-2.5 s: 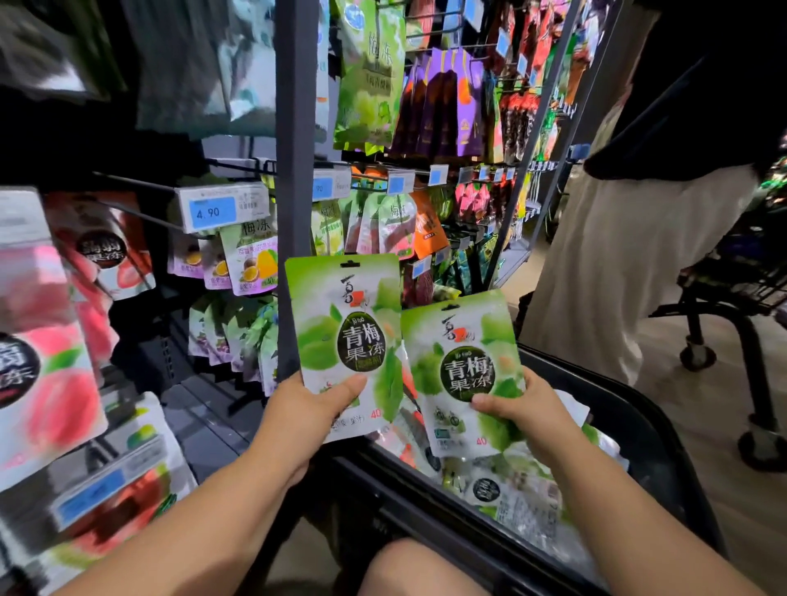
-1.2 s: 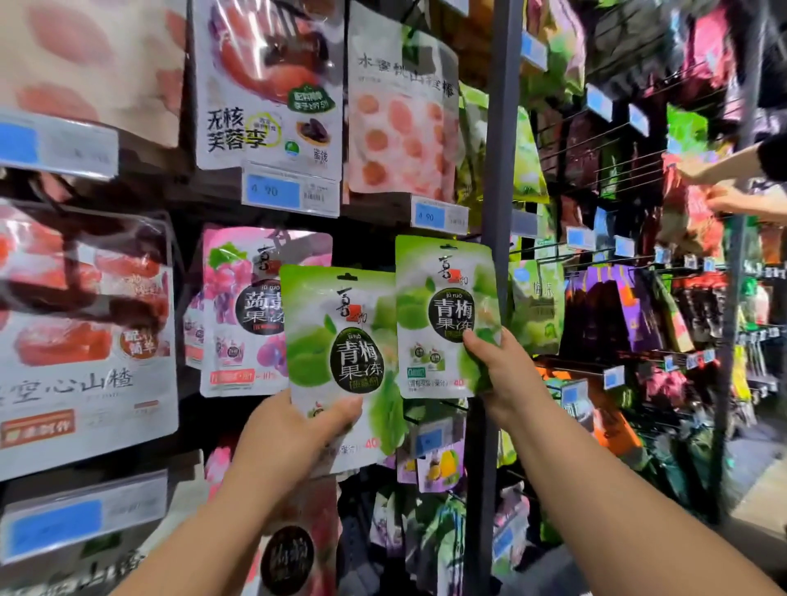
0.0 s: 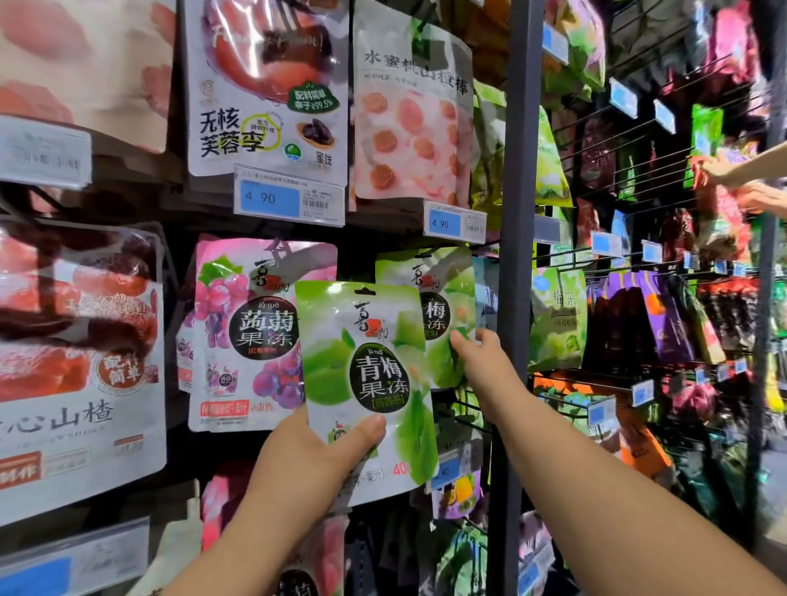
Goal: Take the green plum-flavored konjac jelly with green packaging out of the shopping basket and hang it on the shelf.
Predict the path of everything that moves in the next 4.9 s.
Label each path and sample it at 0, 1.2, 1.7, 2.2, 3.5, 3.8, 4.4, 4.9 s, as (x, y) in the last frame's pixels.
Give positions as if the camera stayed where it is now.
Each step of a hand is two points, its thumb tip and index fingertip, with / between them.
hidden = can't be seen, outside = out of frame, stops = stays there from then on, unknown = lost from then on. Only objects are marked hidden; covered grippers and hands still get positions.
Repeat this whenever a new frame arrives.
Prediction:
green plum jelly pouch: (430, 313) (384, 301) stops
green plum jelly pouch: (366, 387) (441, 316) (440, 314) (424, 314) hidden hidden hidden (434, 389)
left hand: (381, 421)/(372, 411) (449, 332)/(434, 317) (448, 333)/(434, 320) (430, 331)/(403, 325) outside outside outside outside
right hand: (450, 330)/(461, 328) (459, 329)/(456, 328) (461, 329)/(458, 329) (436, 323)/(441, 328) outside outside outside outside

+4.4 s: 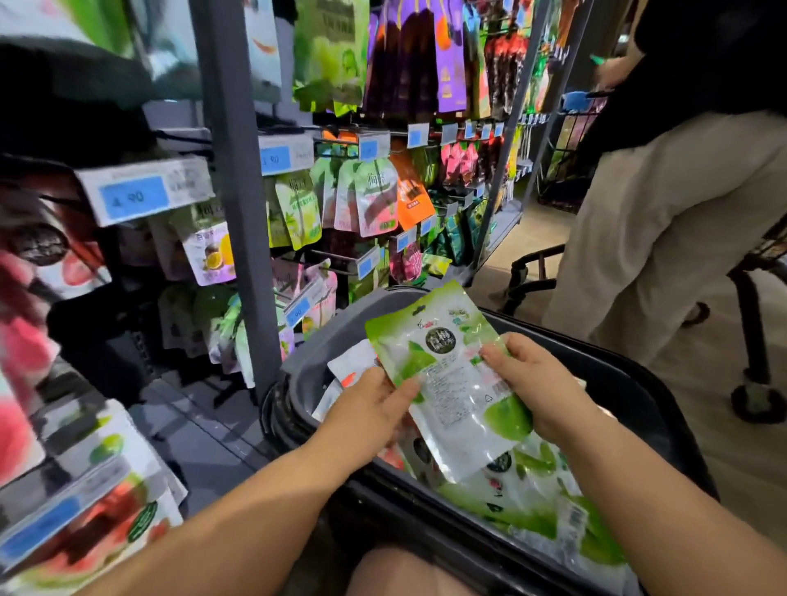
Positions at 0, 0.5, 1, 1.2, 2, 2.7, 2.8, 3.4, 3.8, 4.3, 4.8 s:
green plum jelly pouch: (449, 379) (339, 329) (369, 335) (384, 339) (362, 356) (363, 364) (363, 363) (359, 364) (319, 346) (221, 274) (62, 189)
green plum jelly pouch: hidden hidden hidden hidden (491, 453) (487, 380) (487, 373) (468, 374) (463, 352) (338, 250) (162, 212)
left hand: (419, 375)/(408, 390) (330, 323)/(330, 320) (356, 340)/(383, 326) (370, 355)/(384, 334) (368, 373)/(363, 348) (377, 381)/(365, 355) (371, 380)/(364, 355) (368, 378)/(361, 356) (338, 358)/(324, 338) (258, 278)/(243, 276) (157, 224)/(142, 215)
right hand: (478, 351)/(480, 360) (357, 360)/(366, 331) (366, 348)/(366, 317) (378, 353)/(387, 322) (472, 390)/(471, 376) (530, 362)/(550, 376) (524, 364)/(547, 379) (463, 415)/(480, 364) (479, 352)/(486, 365) (400, 269)/(380, 260) (239, 254)/(260, 229)

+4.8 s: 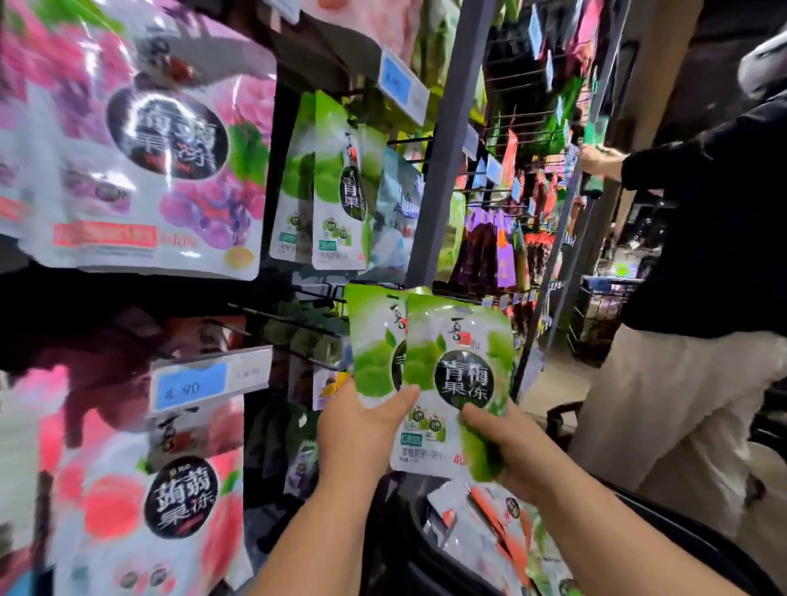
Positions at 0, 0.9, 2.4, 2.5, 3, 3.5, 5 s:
green plum jelly pouch: (384, 362) (343, 280) (319, 290) (330, 286) (392, 214) (376, 189) hidden
green plum jelly pouch: (455, 386) (430, 240) (365, 186) (321, 157) (321, 157) (321, 157) hidden
left hand: (413, 384)/(395, 375) (365, 287)/(345, 291) (333, 300)/(314, 295) (344, 294)/(326, 289) (406, 213)/(388, 207) (387, 178)/(354, 173) (500, 535)/(483, 535)
right hand: (450, 407)/(445, 387) (427, 258)/(416, 252) (380, 223)/(394, 211) (391, 221)/(388, 221) (414, 222)/(403, 215) (397, 196)/(393, 188) (584, 584)/(583, 570)

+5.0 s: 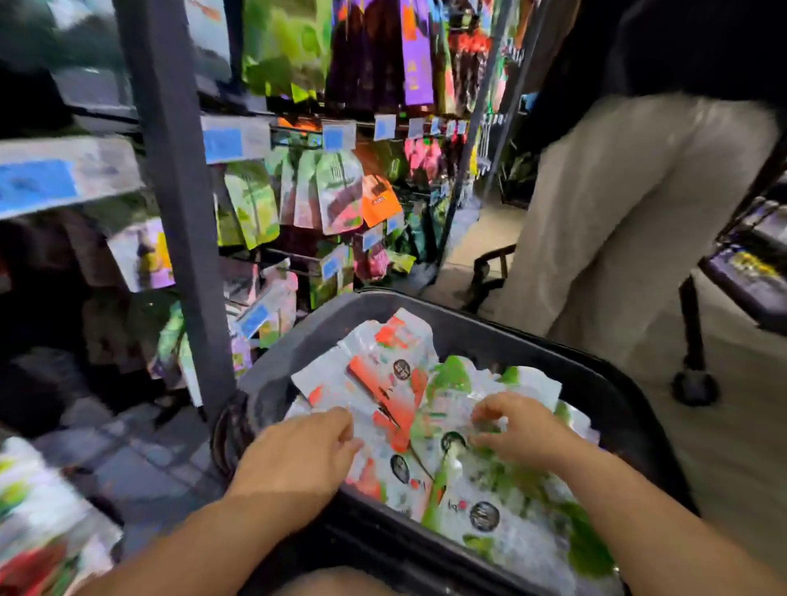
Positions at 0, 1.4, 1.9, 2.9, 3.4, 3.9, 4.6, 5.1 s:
green plum jelly pouch: hidden (451, 420) (435, 429) (407, 373) (354, 370) (347, 380) stops
green plum jelly pouch: hidden hidden hidden hidden (468, 442) (469, 446) (466, 415) (460, 412)
left hand: (364, 424)/(346, 424) (363, 430)/(343, 441) (364, 429)/(343, 442) (401, 436)/(369, 414) (369, 423)/(364, 384) (357, 427)/(355, 387) stops
right hand: (471, 442)/(473, 428) (396, 443)/(436, 407) (405, 464)/(409, 433) (453, 364)/(447, 369) (475, 401)/(480, 387) (459, 429)/(484, 379) (474, 409)/(497, 381) (453, 444)/(445, 402)

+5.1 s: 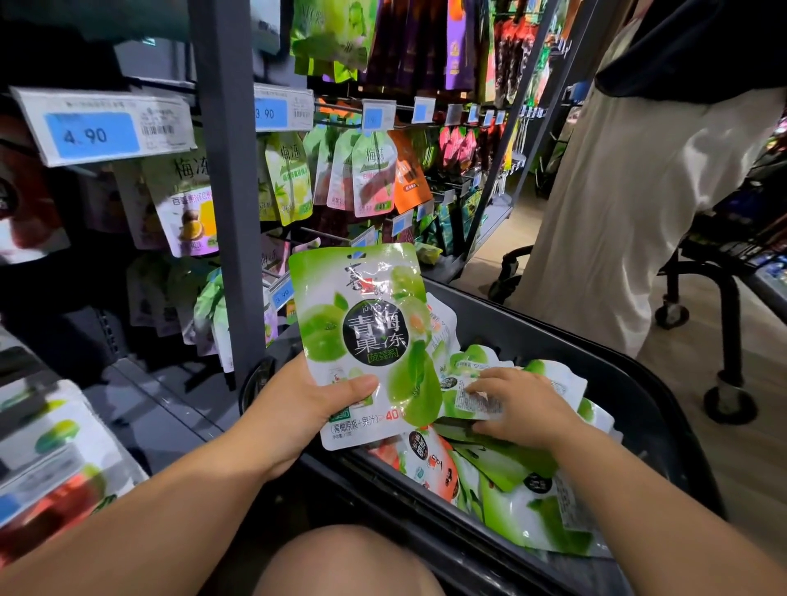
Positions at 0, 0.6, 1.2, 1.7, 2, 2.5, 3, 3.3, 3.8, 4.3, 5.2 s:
green plum jelly pouch: (366, 344) (322, 326) (116, 263) hidden hidden hidden hidden hidden outside outside outside
green plum jelly pouch: (477, 391) (484, 308) (274, 247) outside hidden outside outside outside hidden hidden hidden
left hand: (378, 388)/(373, 353) (347, 368)/(334, 343) (193, 297)/(181, 274) outside unknown
right hand: (467, 423)/(462, 382) (524, 307)/(519, 329) (332, 233)/(334, 253) (52, 135)/(239, 42) outside outside outside outside outside outside outside

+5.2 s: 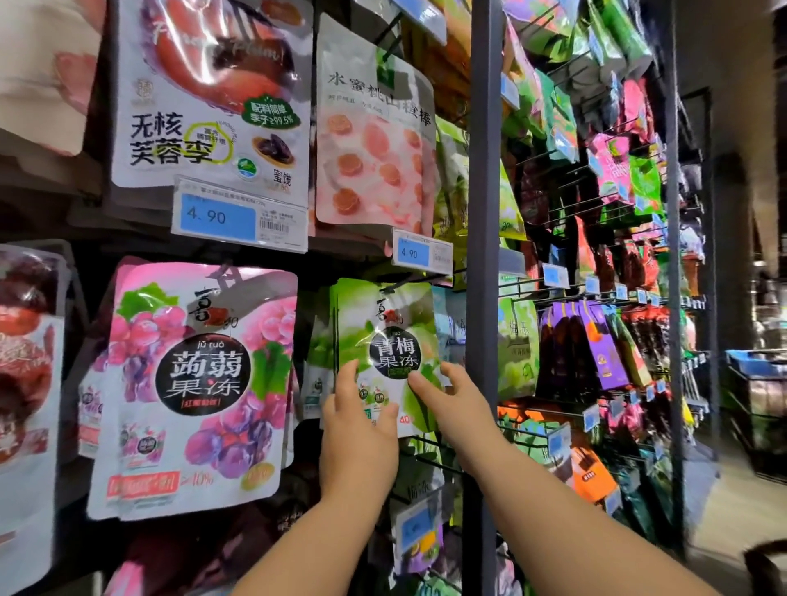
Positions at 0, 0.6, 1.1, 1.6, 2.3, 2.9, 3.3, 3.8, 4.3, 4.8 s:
green plum jelly pouch: (389, 356) (475, 545) stops
left hand: (390, 396)/(354, 356) outside outside outside outside outside outside outside outside outside
right hand: (409, 366)/(428, 355) outside outside outside outside outside outside outside outside outside

